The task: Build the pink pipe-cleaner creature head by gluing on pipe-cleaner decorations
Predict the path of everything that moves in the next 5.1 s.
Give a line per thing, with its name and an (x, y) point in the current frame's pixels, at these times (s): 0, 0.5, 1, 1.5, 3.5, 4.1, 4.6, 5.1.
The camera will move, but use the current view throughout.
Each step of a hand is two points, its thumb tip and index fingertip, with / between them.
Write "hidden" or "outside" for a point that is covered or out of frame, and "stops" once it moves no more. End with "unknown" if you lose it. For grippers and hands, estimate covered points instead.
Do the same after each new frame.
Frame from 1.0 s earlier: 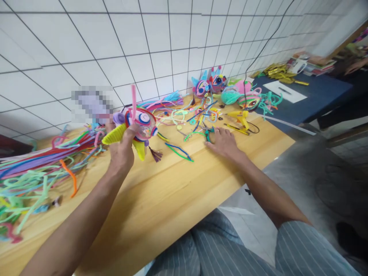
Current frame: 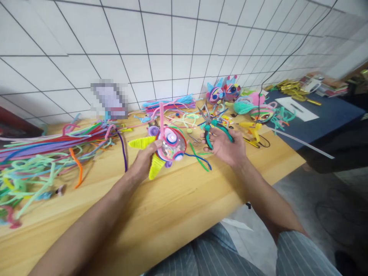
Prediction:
pink pipe-cleaner creature head with yellow ears: (169, 144) (169, 140) (152, 135) (157, 137) hidden (167, 142) (166, 142) (165, 138)
teal-handled pliers: (212, 126) (218, 119) (184, 158) (177, 157) (180, 155) (180, 155) (182, 154) hidden
pink pipe cleaner: (162, 119) (183, 122) (190, 127) (196, 138) hidden hidden (194, 133) hidden
left hand: (163, 139)/(167, 140) (167, 141)/(162, 130) (167, 147)/(139, 124) (172, 156)/(144, 127) unknown
right hand: (228, 128)/(205, 132) (234, 121)/(204, 120) (184, 177)/(187, 146) (177, 173)/(183, 144) (183, 168)/(184, 146) (181, 169)/(182, 146) (182, 169)/(180, 148) unknown

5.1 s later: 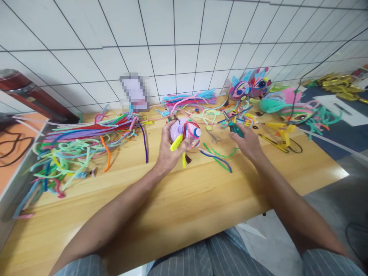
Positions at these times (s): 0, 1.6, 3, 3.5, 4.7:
pink pipe-cleaner creature head with yellow ears: (187, 134) (158, 114) (182, 131) stops
left hand: (190, 138)/(176, 122) (152, 103)/(152, 107) unknown

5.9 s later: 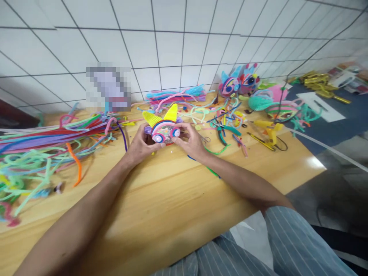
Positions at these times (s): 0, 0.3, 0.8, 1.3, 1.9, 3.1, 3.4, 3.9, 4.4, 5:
left hand: (165, 145)/(155, 126) (165, 146)/(154, 124) (165, 146)/(155, 127) (167, 146)/(157, 132) (169, 148)/(157, 132) (218, 194)/(213, 211) (187, 189)/(178, 199) (188, 196)/(188, 201) stops
right hand: (170, 139)/(173, 128) (185, 132)/(186, 127) (182, 146)/(182, 133) (181, 145)/(180, 128) (177, 145)/(177, 132) (167, 235)/(172, 230) (238, 151)/(240, 163) (267, 138)/(276, 140) (264, 138)/(274, 139) (210, 165)/(209, 166)

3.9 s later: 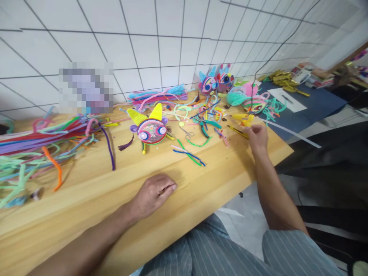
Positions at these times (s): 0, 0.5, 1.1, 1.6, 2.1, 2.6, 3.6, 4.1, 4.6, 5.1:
green pipe cleaner: (189, 154) (189, 154) (189, 154) (189, 154) (189, 154) (189, 154) (182, 154) (173, 156) (185, 135) (176, 161)
dark blue pipe cleaner: (189, 154) (189, 154) (189, 154) (189, 154) (189, 154) (194, 145) (200, 135) (195, 135) stops
curved green pipe cleaner: (198, 144) (198, 144) (198, 144) (198, 144) (202, 129) (192, 142) stops
pink pipe cleaner: (178, 148) (178, 148) (181, 149) (206, 142) hidden hidden hidden hidden hidden hidden
left hand: (174, 185)/(175, 190) (176, 185)/(174, 191) (177, 185)/(175, 191) (177, 186)/(175, 190) (176, 185)/(175, 190) (177, 185)/(174, 190) (171, 162)/(171, 167) (168, 162)/(170, 167) (167, 163)/(170, 169) (169, 168)/(172, 166)
right hand: (245, 128)/(252, 129) (242, 128)/(250, 128) (195, 156)/(195, 157) (201, 143)/(200, 145) (204, 129)/(207, 130) (197, 149)/(199, 151) (201, 138)/(200, 137) (179, 151)/(180, 154) (195, 134)/(198, 138) (187, 155)/(188, 158)

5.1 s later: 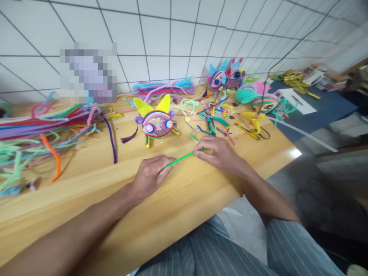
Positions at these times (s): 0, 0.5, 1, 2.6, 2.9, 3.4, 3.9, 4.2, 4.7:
yellow hot glue gun: (254, 120) (254, 120) (255, 120) (192, 114) (184, 120) (181, 122) (184, 121) stops
green pipe cleaner: (183, 158) (194, 162) (193, 162) (160, 152) stops
left hand: (175, 165)/(178, 162) (176, 164)/(177, 167) (177, 164)/(178, 163) (166, 138)/(151, 116) (167, 137)/(152, 117) stops
right hand: (194, 152)/(194, 155) (234, 137)/(235, 139) (248, 125)/(258, 129) (187, 124)/(191, 126) (183, 127)/(187, 131) (180, 131)/(181, 130) (182, 129)/(186, 131) (182, 130)/(183, 130) (183, 129)/(186, 130)

